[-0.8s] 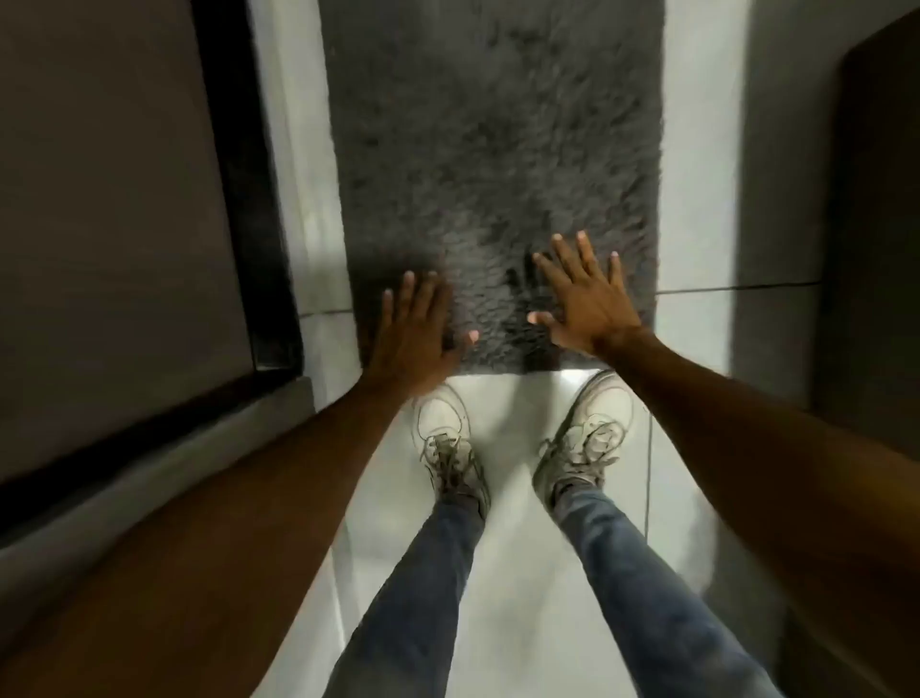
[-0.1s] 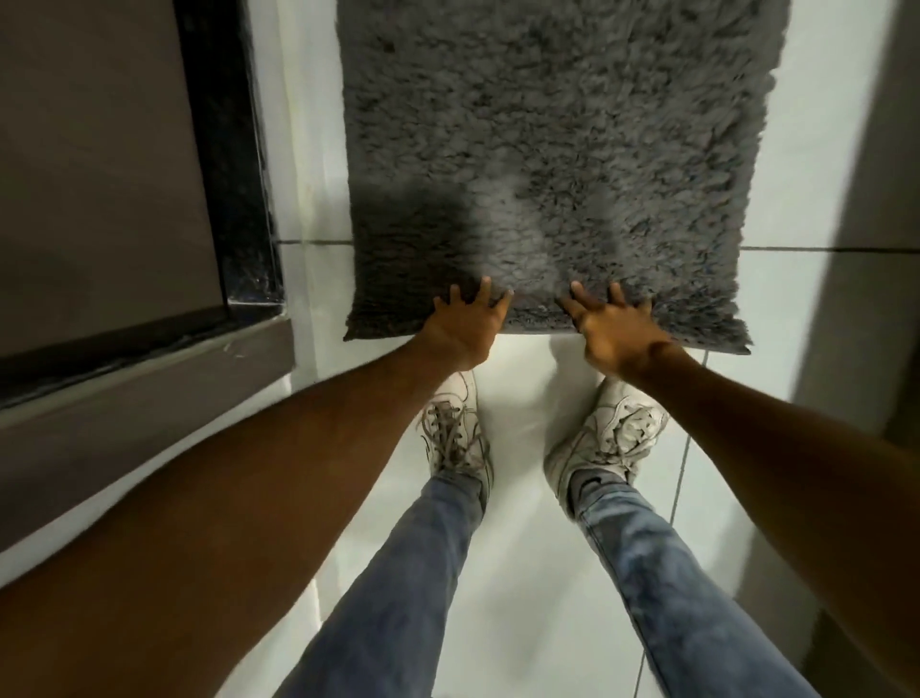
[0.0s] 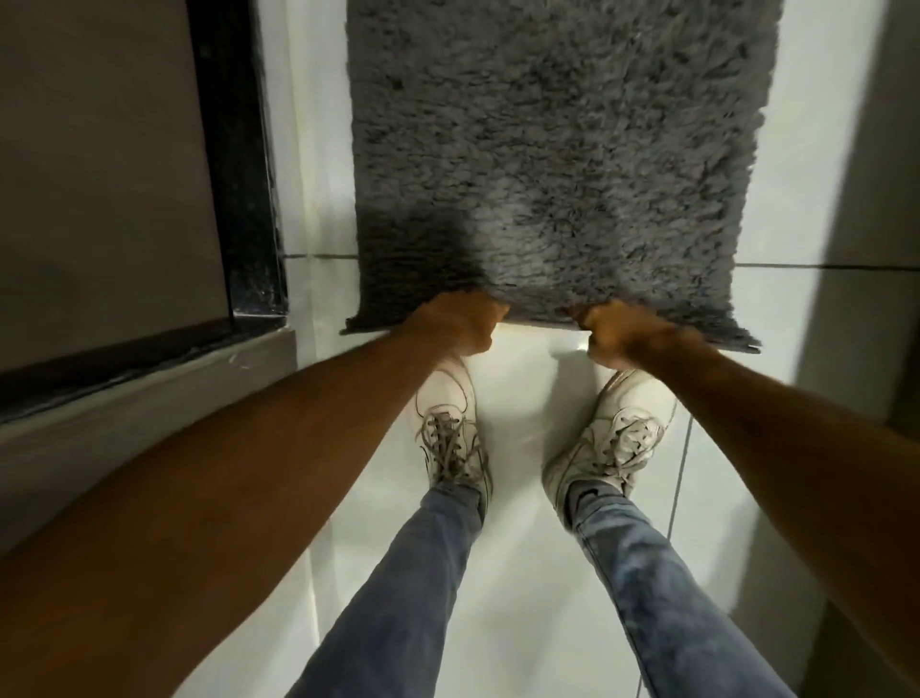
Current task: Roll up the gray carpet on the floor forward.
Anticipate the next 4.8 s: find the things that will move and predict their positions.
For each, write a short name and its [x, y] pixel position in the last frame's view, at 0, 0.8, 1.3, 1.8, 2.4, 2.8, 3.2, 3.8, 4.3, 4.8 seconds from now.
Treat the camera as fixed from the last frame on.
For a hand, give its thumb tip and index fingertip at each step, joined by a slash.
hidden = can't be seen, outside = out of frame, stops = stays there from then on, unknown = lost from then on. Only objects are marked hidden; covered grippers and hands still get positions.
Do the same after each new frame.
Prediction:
gray shaggy carpet with cream backing: [553, 165] [555, 194] [557, 195] [561, 173] [573, 151] [574, 154] [571, 161] [592, 117] [595, 129] [593, 148]
left hand: [476, 332]/[501, 307] [488, 318]/[485, 285] [489, 303]/[510, 280] [537, 283]/[525, 214] [548, 303]/[533, 249] [534, 289]/[535, 243] [531, 268]/[541, 205] [563, 253]/[557, 203] [552, 280]/[555, 190] [543, 272]/[554, 207]
right hand: [598, 347]/[565, 311] [617, 334]/[616, 302] [614, 300]/[616, 276] [574, 278]/[596, 215] [595, 306]/[597, 256] [582, 288]/[599, 240] [584, 267]/[598, 198] [597, 253]/[603, 206] [583, 281]/[614, 185] [601, 284]/[607, 208]

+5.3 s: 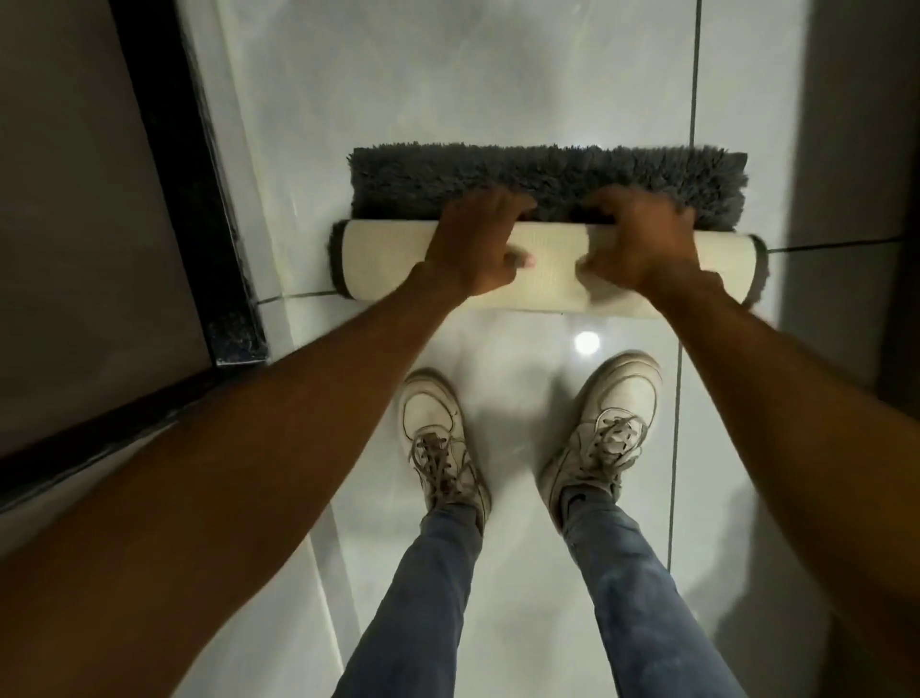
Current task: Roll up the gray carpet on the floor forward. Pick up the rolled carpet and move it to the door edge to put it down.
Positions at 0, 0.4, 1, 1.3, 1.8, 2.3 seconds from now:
gray shaggy carpet with cream backing: [549, 237] [557, 210] [563, 188] outside hidden hidden
left hand: [527, 268]/[523, 214] [542, 284]/[533, 174] [538, 230]/[534, 157] [477, 130]/outside unknown
right hand: [587, 264]/[592, 214] [544, 244]/[590, 180] [593, 184]/[570, 202] outside unknown

